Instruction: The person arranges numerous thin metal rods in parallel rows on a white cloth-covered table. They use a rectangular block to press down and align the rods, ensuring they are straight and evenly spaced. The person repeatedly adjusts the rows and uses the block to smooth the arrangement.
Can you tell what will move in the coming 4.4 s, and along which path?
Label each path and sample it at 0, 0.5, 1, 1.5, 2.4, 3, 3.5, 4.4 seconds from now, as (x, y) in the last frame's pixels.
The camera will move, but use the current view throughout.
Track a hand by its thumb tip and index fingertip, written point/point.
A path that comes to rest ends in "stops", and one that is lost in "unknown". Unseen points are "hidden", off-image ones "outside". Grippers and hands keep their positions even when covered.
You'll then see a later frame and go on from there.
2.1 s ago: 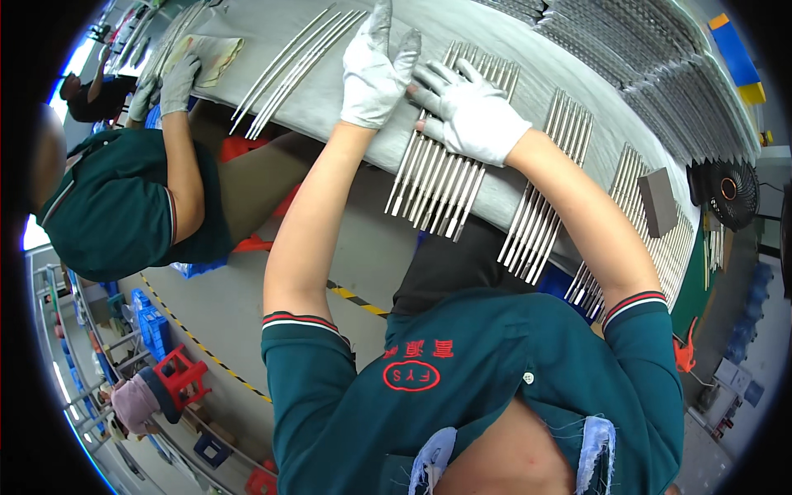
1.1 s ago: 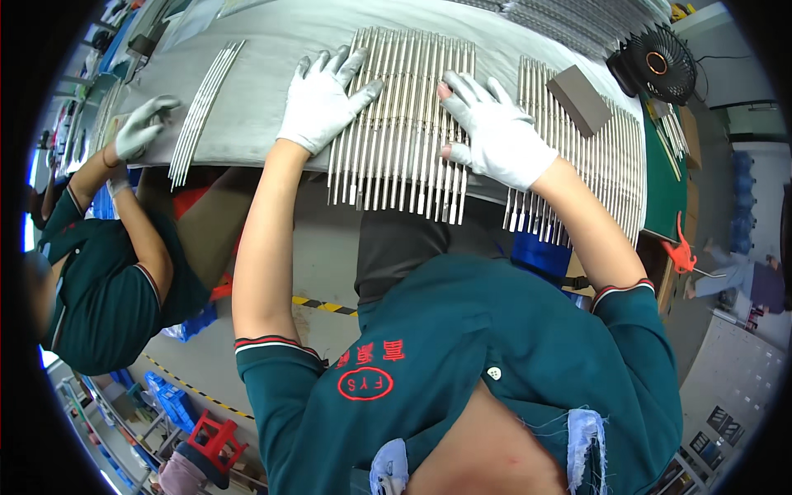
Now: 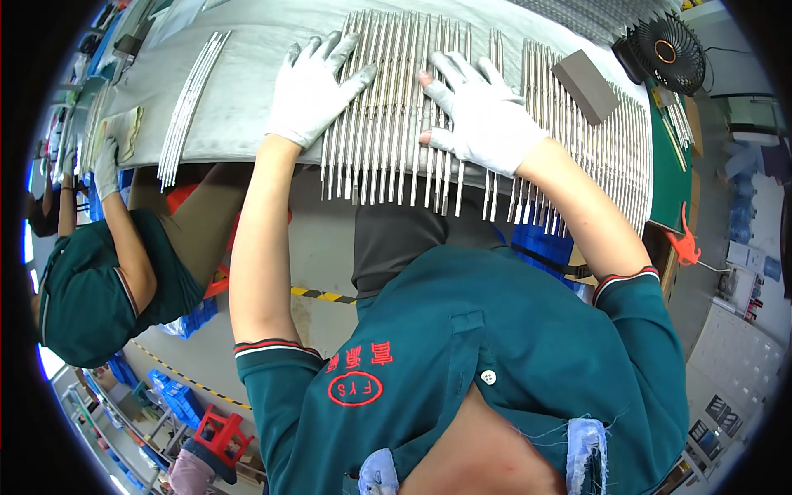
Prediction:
gray rectangular sanding block: (585, 87) (585, 87) (585, 87) (585, 87) (585, 87) (585, 87) (585, 87) (608, 87)
row of thin metal rods: (464, 118) (470, 119) (468, 116) (470, 119) (467, 115) (479, 116) (502, 124) (517, 123)

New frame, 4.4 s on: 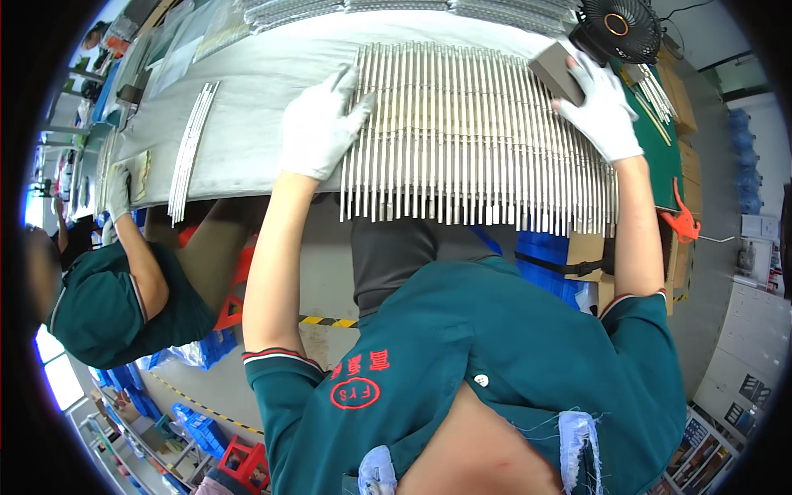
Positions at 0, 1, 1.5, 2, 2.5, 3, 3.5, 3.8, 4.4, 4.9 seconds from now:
row of thin metal rods: (476, 130) (461, 128) (461, 132) (465, 134) (470, 141) (473, 138) (471, 138) (470, 138) (480, 138) (490, 137)
left hand: (373, 103)/(357, 71) (389, 110)/(384, 67) (472, 128)/(470, 75) (443, 132)/(442, 83) (407, 128)/(399, 74) (515, 155)/(513, 98) unknown
right hand: (558, 102)/(570, 56) (414, 249)/(388, 238) (442, 251)/(413, 235) unknown

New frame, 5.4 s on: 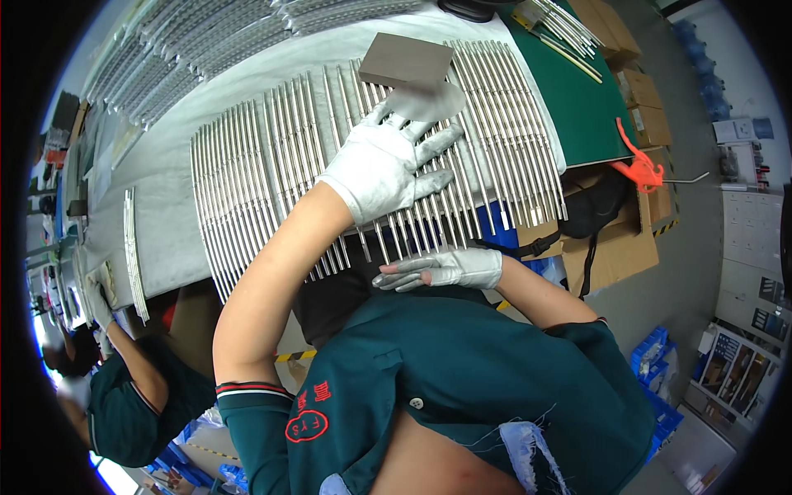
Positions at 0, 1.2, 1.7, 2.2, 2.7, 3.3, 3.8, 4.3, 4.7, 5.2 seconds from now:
gray rectangular sanding block: (406, 62) (406, 54) (472, 119) (481, 154) (483, 183) (466, 206) (485, 195) (469, 205) (462, 217) (555, 94)
row of thin metal rods: (365, 158) (363, 165) (353, 170) stops
left hand: (449, 175)/(454, 124) (427, 172)/(411, 109) (448, 298)/(461, 287) (474, 235)/(479, 258) (468, 234)/(478, 258) (476, 243)/(482, 267) (478, 247)/(483, 273) (477, 250)/(486, 259) (472, 252)/(483, 265) (461, 233)/(475, 256)
right hand: (416, 280)/(379, 270) (424, 79)/(429, 26) (484, 147)/(463, 94) (497, 185)/(471, 139) (513, 218)/(474, 197) (503, 235)/(459, 230) (519, 228)/(478, 221) (506, 231)/(465, 226) (502, 245)/(456, 239) (572, 141)/(551, 101)

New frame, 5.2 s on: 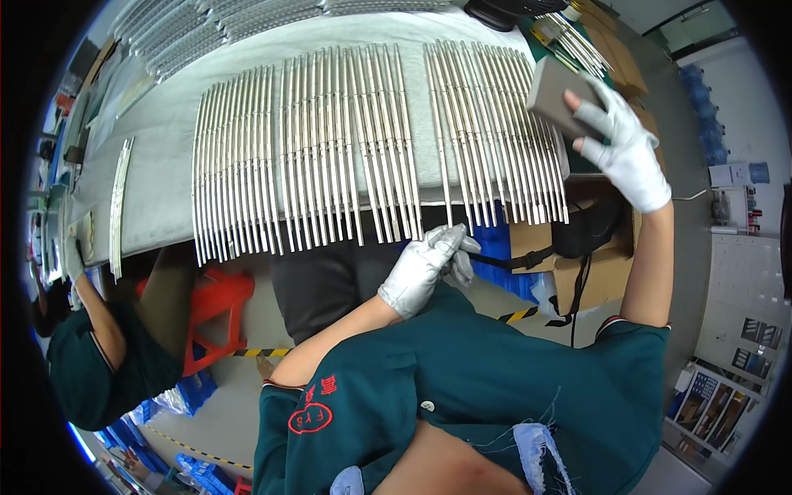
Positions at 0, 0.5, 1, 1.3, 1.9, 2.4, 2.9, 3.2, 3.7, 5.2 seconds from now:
row of thin metal rods: (365, 141) (373, 138) (365, 139) (369, 138) (369, 141) (381, 137) (360, 145) (359, 144) (353, 145) (325, 143)
left hand: (460, 226)/(471, 253) (458, 255)/(464, 263) (452, 268)/(464, 265) (450, 259)/(466, 253) (443, 251)/(459, 248) (424, 252)/(438, 243) (396, 254)/(408, 241) (360, 260)/(373, 244) (327, 273)/(343, 253) (169, 219)/(171, 196)
right hand: (578, 148)/(562, 105) (488, 171)/(463, 126) (429, 168)/(396, 117) (496, 152)/(477, 99) (431, 148)/(406, 99) (485, 141)/(460, 99) (374, 146)/(350, 97) (424, 139)/(402, 88) (304, 146)/(279, 100) (310, 146)/(284, 109)

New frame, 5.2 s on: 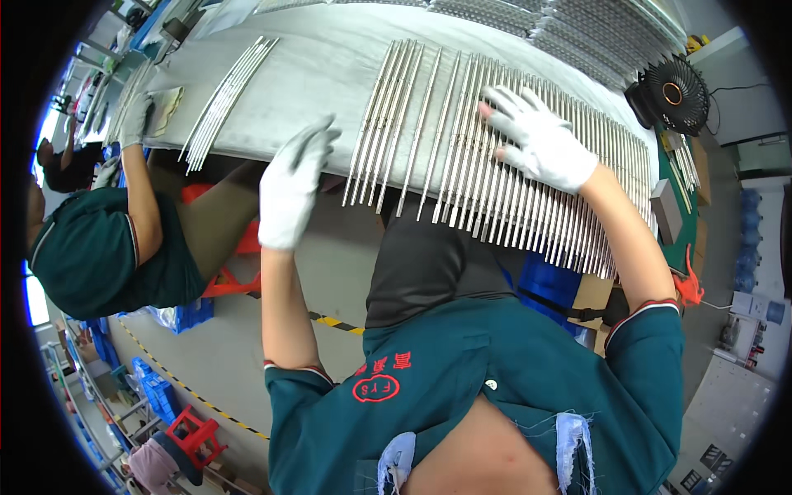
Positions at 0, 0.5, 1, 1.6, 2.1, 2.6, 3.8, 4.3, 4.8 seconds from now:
gray rectangular sanding block: (667, 210) (664, 211) (665, 204) (683, 232) stops
row of thin metal rods: (507, 155) (526, 163) (524, 167) (534, 168) (518, 160) (514, 162) stops
left hand: (320, 140)/(325, 119) (423, 116)/(395, 91) (394, 109)/(392, 95) (415, 103)/(412, 81) (482, 115)/(481, 69) (479, 104)/(483, 58) (426, 108)/(429, 69) (420, 105)/(424, 70) (440, 125)/(437, 77)
right hand: (491, 149)/(477, 103) (665, 231)/(683, 193) (663, 230)/(679, 194) (621, 212)/(632, 167) (574, 192)/(578, 148) (579, 193)/(581, 148) (506, 173)/(491, 122) (611, 211)/(612, 169) (550, 229)/(550, 172)

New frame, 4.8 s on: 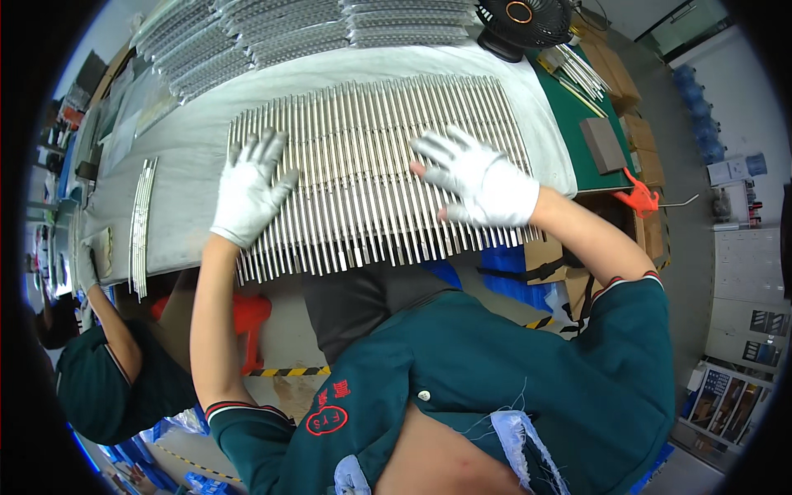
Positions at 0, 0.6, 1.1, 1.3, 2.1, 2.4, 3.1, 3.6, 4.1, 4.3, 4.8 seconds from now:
left hand: (296, 175)/(278, 133) (414, 264)/(389, 184) (441, 257)/(424, 185) (441, 255)/(422, 185) (301, 239)/(277, 193) (249, 222)/(239, 190) (227, 188)/(225, 165) (237, 190)/(228, 163) (244, 186)/(233, 160) (247, 186)/(233, 160) (254, 184)/(237, 156)
right hand: (438, 218)/(414, 163) (413, 262)/(402, 201) (485, 256)/(467, 202) (475, 269)/(456, 196) (524, 224)/(519, 145) (516, 261)/(503, 176) (432, 175)/(410, 124) (498, 160)/(478, 109) (366, 192)/(333, 145) (408, 178)/(381, 132) (300, 198)/(275, 149)

